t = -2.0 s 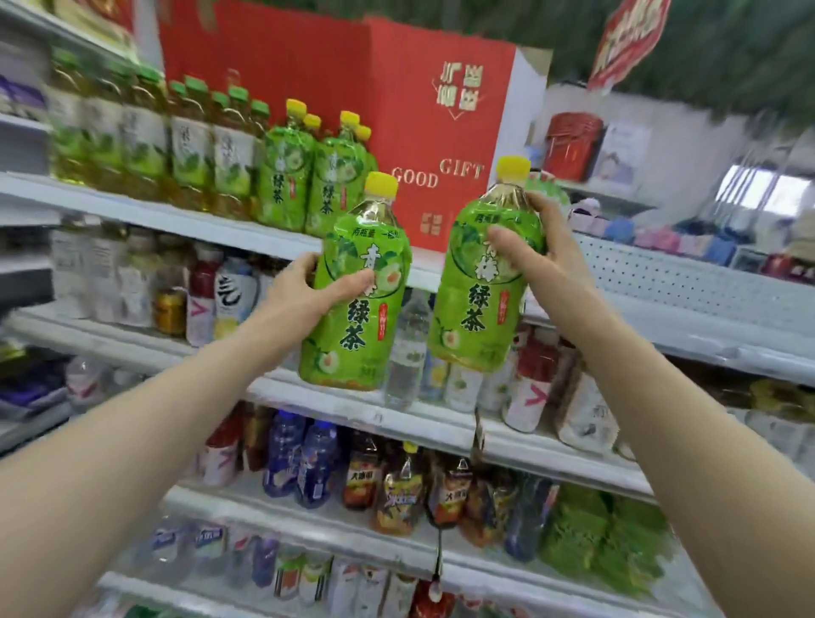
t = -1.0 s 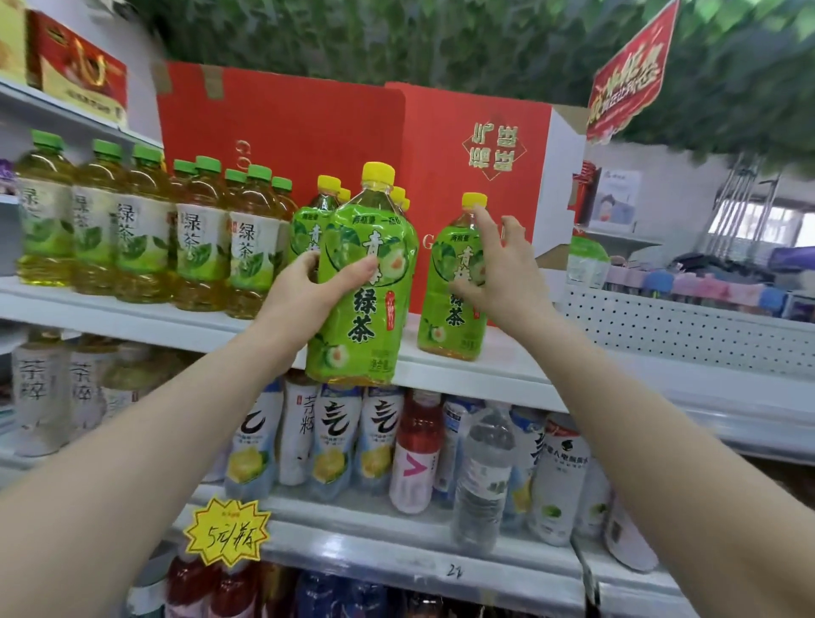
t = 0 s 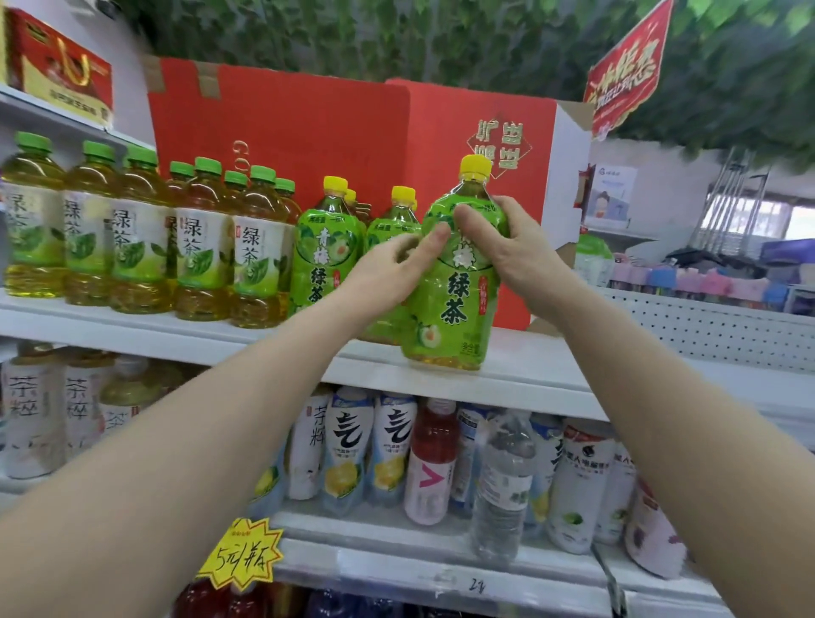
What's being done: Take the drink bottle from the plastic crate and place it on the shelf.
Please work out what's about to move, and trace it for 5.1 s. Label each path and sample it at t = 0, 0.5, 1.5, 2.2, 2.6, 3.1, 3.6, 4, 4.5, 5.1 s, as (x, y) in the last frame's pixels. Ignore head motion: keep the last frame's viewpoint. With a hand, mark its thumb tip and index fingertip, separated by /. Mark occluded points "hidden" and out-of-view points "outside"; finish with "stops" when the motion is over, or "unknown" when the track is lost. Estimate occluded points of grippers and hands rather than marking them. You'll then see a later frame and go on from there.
yellow-capped green plum tea bottle: (455, 274) (466, 284) (459, 282) (480, 294) stops
left hand: (452, 229)/(429, 237) (399, 308)/(402, 227) (402, 325)/(404, 233) (667, 472)/(661, 407) outside outside outside outside outside outside
right hand: (454, 209)/(461, 211) (458, 247)/(494, 214) (434, 296)/(469, 228) (752, 508)/(765, 439) outside outside outside outside outside outside

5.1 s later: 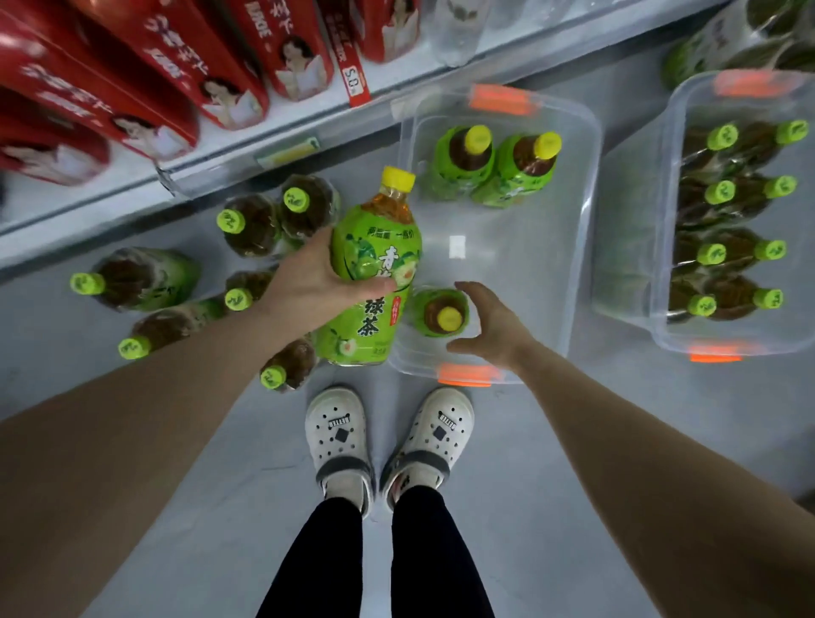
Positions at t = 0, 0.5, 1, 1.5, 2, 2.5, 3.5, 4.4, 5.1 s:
yellow-capped green plum tea bottle: (371, 274) (357, 282) (352, 307) hidden hidden hidden hidden hidden hidden
yellow-capped green plum tea bottle: (438, 312) (435, 277) (500, 302) hidden hidden hidden hidden hidden hidden
left hand: (399, 286)/(361, 243) (381, 285)/(349, 254) (388, 305)/(333, 260) unknown
right hand: (451, 353)/(457, 290) (429, 301)/(452, 250) (493, 302)/(543, 273) unknown

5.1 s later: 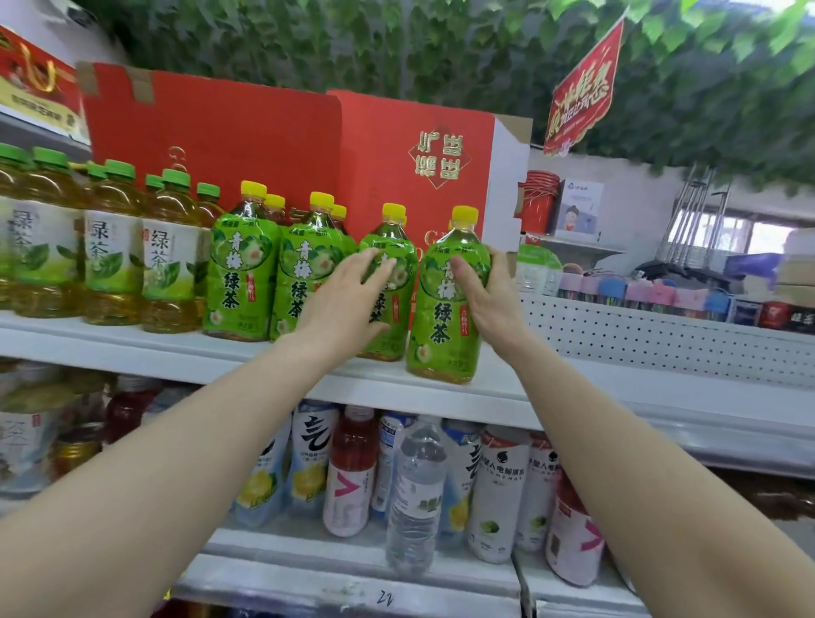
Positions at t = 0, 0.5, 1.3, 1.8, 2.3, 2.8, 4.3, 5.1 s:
yellow-capped green plum tea bottle: (450, 301) (446, 303) (458, 302) (523, 326) hidden hidden hidden hidden
left hand: (388, 325)/(389, 251) (381, 337)/(394, 252) (410, 324)/(406, 260) (593, 431)/(582, 365) outside outside outside outside
right hand: (450, 258)/(471, 251) (413, 305)/(456, 238) (448, 307)/(464, 249) (672, 431)/(668, 365) outside outside outside outside

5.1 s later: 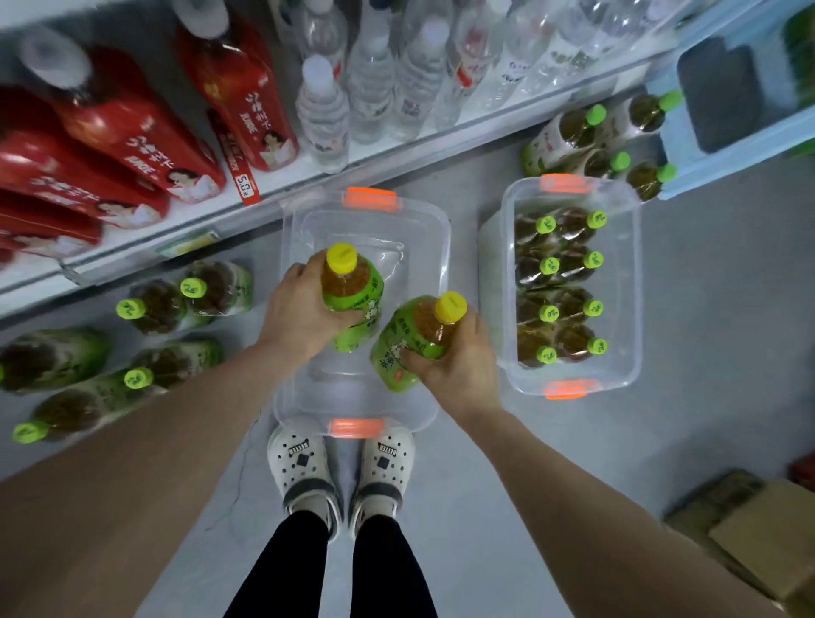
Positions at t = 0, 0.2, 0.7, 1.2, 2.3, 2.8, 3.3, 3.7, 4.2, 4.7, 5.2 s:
yellow-capped green plum tea bottle: (415, 342) (460, 356) hidden hidden hidden hidden hidden hidden hidden hidden hidden
right hand: (401, 355)/(446, 307) (443, 381)/(506, 309) unknown

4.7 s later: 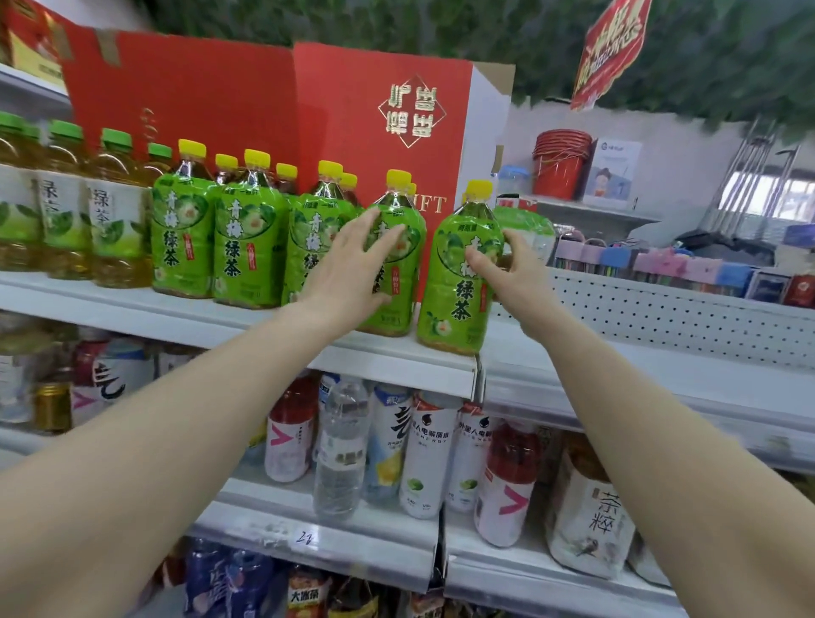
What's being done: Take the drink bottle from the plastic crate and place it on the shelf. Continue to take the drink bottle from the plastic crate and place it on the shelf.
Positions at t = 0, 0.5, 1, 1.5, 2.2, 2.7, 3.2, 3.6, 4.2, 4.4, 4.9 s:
left hand: (388, 299)/(396, 222) (384, 315)/(400, 216) (395, 314)/(400, 227) (534, 524)/(531, 445) outside outside outside outside outside outside outside
right hand: (465, 250)/(494, 233) (447, 304)/(470, 205) (459, 303)/(481, 221) (683, 573)/(694, 477) outside outside outside outside outside outside outside

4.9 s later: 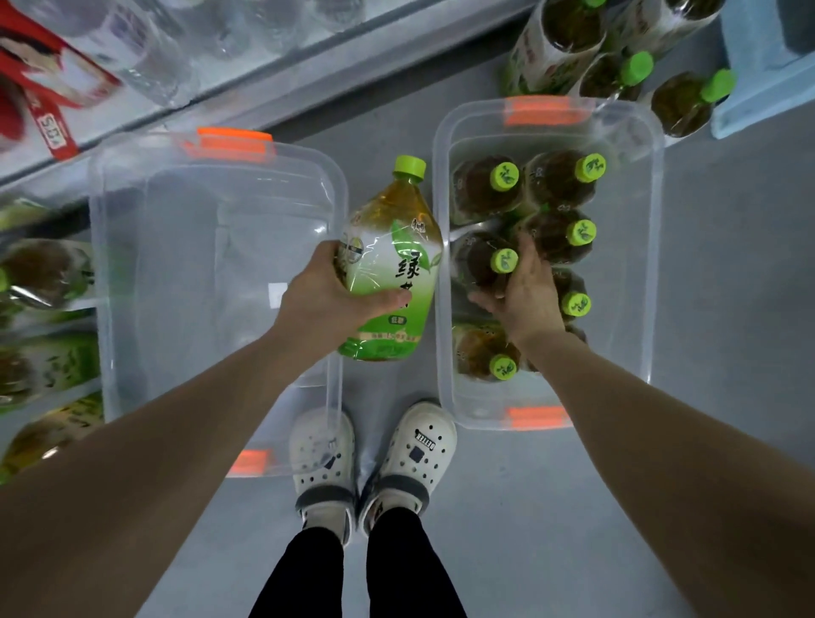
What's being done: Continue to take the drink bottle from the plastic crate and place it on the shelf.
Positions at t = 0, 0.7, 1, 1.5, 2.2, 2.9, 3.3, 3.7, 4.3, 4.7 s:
green-capped green tea bottle: (390, 265) (350, 275) hidden hidden hidden hidden hidden hidden hidden hidden
green-capped green tea bottle: (484, 264) (550, 292) outside hidden hidden hidden hidden hidden hidden hidden
left hand: (409, 295)/(360, 255) (367, 276)/(312, 268) unknown
right hand: (472, 293)/(517, 237) (533, 319)/(610, 274) unknown

